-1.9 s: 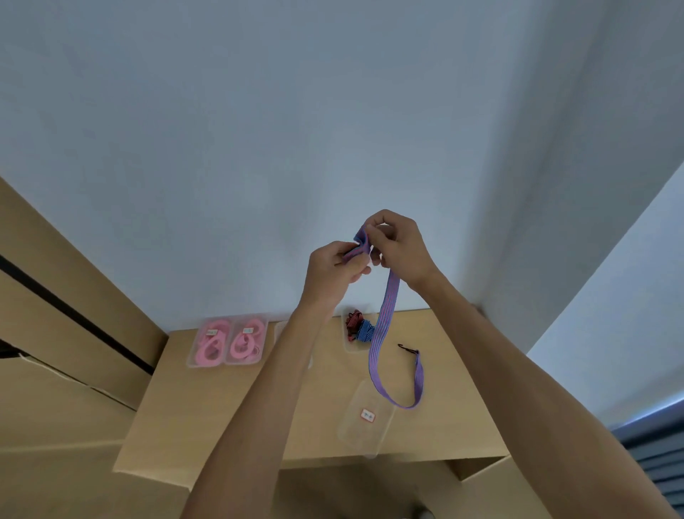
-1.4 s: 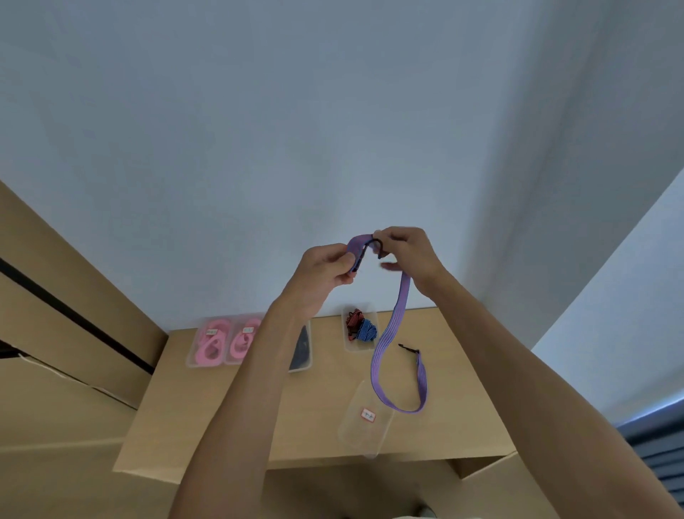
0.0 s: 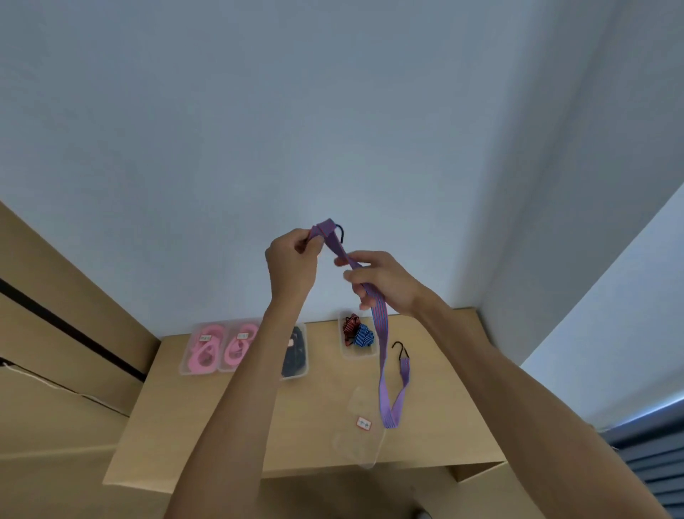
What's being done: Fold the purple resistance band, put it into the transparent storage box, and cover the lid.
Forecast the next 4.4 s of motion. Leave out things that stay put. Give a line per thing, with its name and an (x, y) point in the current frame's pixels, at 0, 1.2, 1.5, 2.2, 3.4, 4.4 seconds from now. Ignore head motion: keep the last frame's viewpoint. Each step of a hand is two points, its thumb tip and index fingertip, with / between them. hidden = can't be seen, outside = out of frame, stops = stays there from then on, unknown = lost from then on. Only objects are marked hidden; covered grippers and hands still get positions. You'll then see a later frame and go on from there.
purple resistance band with hooks: (378, 308) (365, 276) (350, 254) (334, 286) (325, 273) (347, 275)
left hand: (315, 240)/(319, 249) (341, 277)/(340, 289) (329, 259)/(340, 262) (316, 288)/(323, 294) (313, 274)/(315, 283) (335, 278)/(335, 292)
right hand: (347, 279)/(337, 271) (355, 251)/(354, 253) (364, 265)/(357, 277) (339, 276)/(344, 288) (337, 288)/(351, 297) (354, 276)/(342, 278)

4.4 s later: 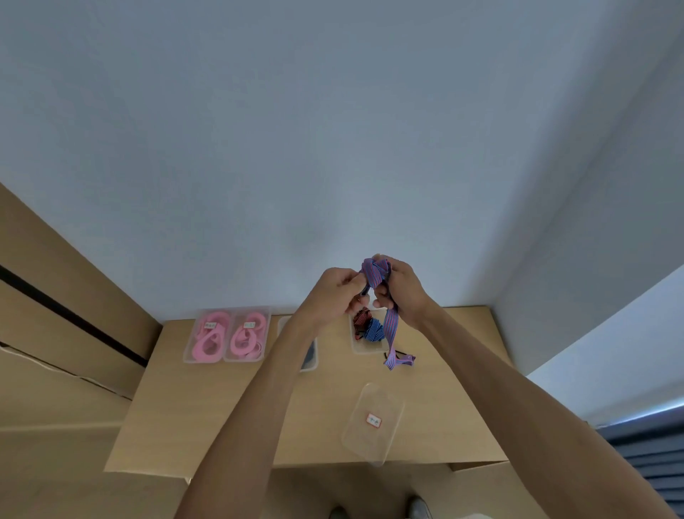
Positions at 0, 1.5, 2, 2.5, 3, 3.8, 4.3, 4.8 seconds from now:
purple resistance band with hooks: (375, 274) (393, 289) (414, 270) (393, 252) (372, 249) (425, 246) (390, 207) (382, 227)
left hand: (363, 277)/(363, 293) (366, 287)/(386, 289) (392, 262)/(401, 268) (375, 257)/(379, 258) (358, 253)/(359, 256) (410, 243)/(417, 246) (375, 216)/(381, 215) (367, 229)/(369, 234)
right hand: (381, 274)/(370, 278) (374, 271)/(386, 269) (405, 246)/(408, 264) (391, 260)/(384, 273) (382, 264)/(383, 262) (407, 217)/(412, 237) (394, 215)/(384, 230) (386, 239)/(395, 242)

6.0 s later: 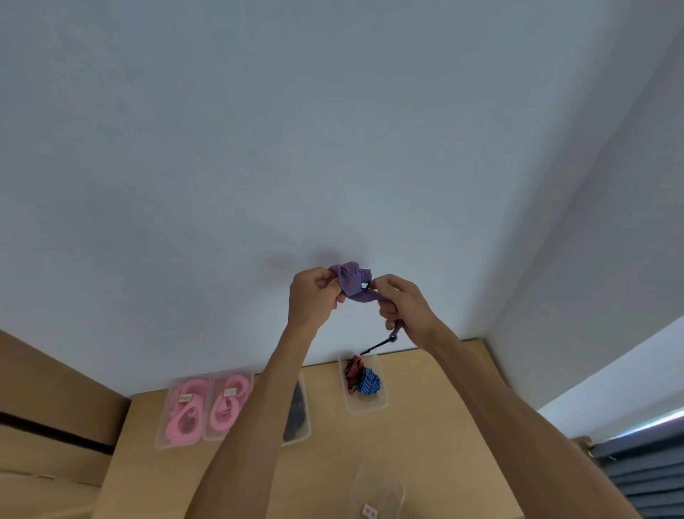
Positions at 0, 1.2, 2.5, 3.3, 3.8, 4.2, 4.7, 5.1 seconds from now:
purple resistance band with hooks: (354, 280) (365, 311) (359, 298) (381, 304) (347, 304) (387, 329) (373, 283) (355, 273)
left hand: (339, 281)/(344, 284) (348, 308)/(356, 311) (344, 312)/(354, 308) (365, 319)/(375, 315) (330, 310)/(338, 315) (376, 319)/(385, 327) (364, 295)/(371, 297) (350, 284)/(355, 287)
right hand: (372, 288)/(378, 295) (367, 285)/(369, 289) (379, 286)/(368, 277) (384, 297)/(377, 286) (380, 300)/(379, 294) (382, 291)/(375, 289) (377, 309)/(365, 277) (369, 289)/(364, 291)

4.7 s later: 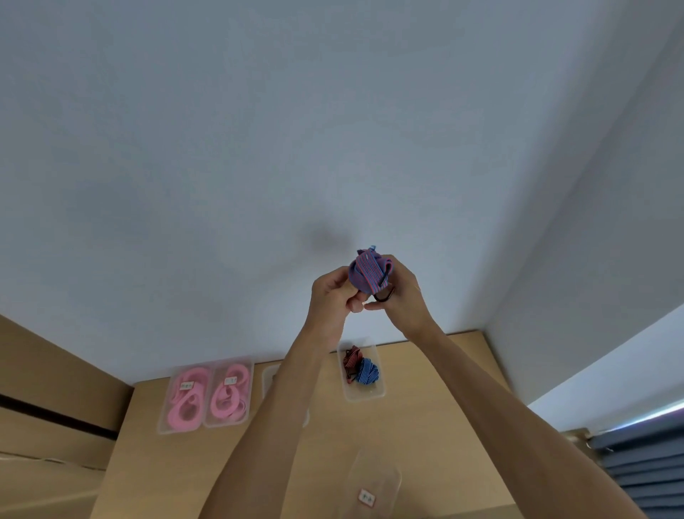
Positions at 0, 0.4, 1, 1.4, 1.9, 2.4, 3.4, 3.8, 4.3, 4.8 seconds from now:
purple resistance band with hooks: (370, 272) (352, 262) (328, 279) (378, 315) (338, 290) (338, 286) (335, 281) (338, 284) (344, 283) (339, 288)
left hand: (360, 284)/(368, 286) (347, 273)/(352, 276) (319, 299)/(324, 297) (362, 322)/(368, 325) (329, 309)/(335, 308) (320, 299)/(323, 305) (321, 301)/(325, 306) (325, 300)/(327, 307) (329, 303)/(334, 309) (326, 307)/(332, 313)
right hand: (374, 297)/(362, 266) (366, 278)/(361, 280) (372, 289)/(369, 299) (378, 264)/(372, 267) (372, 316)/(373, 324) (362, 286)/(357, 291) (349, 273)/(352, 274) (355, 270)/(353, 275) (371, 275)/(360, 270) (362, 276)/(349, 275)

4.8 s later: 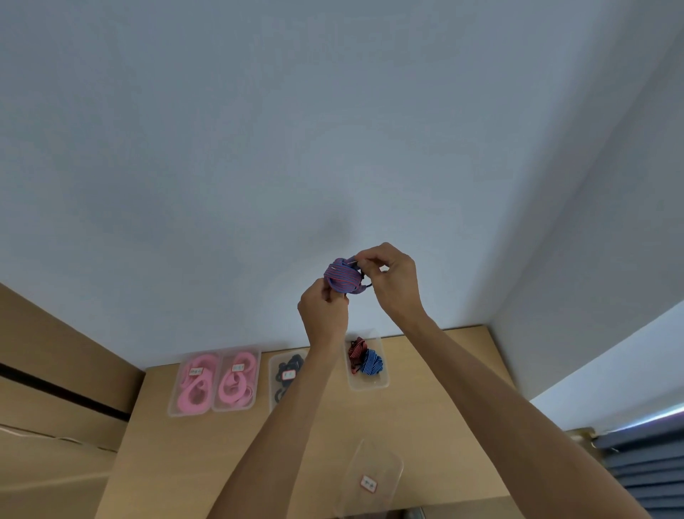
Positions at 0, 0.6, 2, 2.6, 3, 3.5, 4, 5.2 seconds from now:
purple resistance band with hooks: (345, 276) (342, 272) (353, 287) (365, 319) (367, 357) (367, 372) (359, 371) (368, 371)
left hand: (332, 295)/(337, 301) (330, 290)/(334, 297) (352, 304)/(349, 285) (352, 325)/(362, 318) (359, 369)/(362, 353) (354, 375)/(357, 385) (350, 380)/(354, 377) (359, 372)/(359, 369)
right hand: (367, 265)/(355, 263) (344, 284)/(349, 267) (369, 281)/(368, 271) (370, 328)/(375, 320) (373, 356)/(372, 346) (358, 385)/(369, 370) (365, 379)/(366, 371) (373, 382)/(370, 364)

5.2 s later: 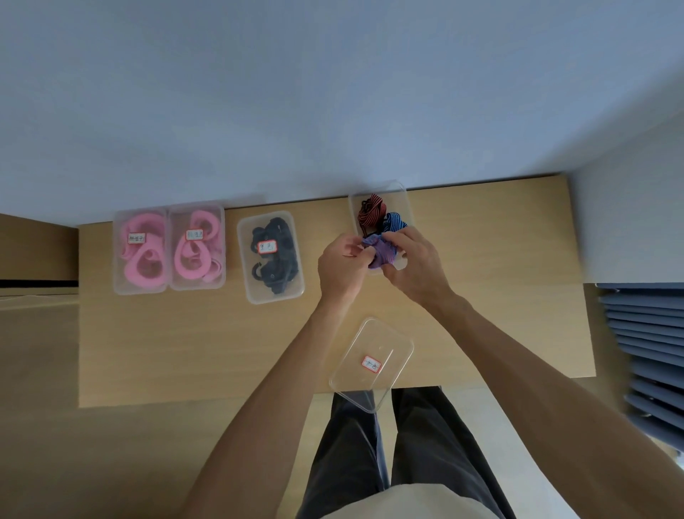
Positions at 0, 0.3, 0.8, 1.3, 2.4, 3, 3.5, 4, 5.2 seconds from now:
transparent storage box with red and blue bands: (381, 225) (381, 225) (381, 225) (381, 225) (388, 221) (395, 224) (390, 222) (389, 221) (383, 226)
left hand: (368, 251)/(367, 247) (374, 261)/(374, 250) (360, 250)/(366, 237) (371, 269)/(371, 261) (381, 249)/(368, 251) (375, 246)/(367, 249) (376, 249)/(376, 245) (390, 246)/(374, 243) (364, 232)/(365, 249)
right hand: (387, 265)/(384, 240) (397, 269)/(387, 243) (376, 256)/(390, 237) (387, 257)/(390, 247) (395, 258)/(393, 250) (416, 240)/(425, 242) (413, 240)/(404, 220) (396, 247)/(409, 217) (404, 258)/(409, 217)

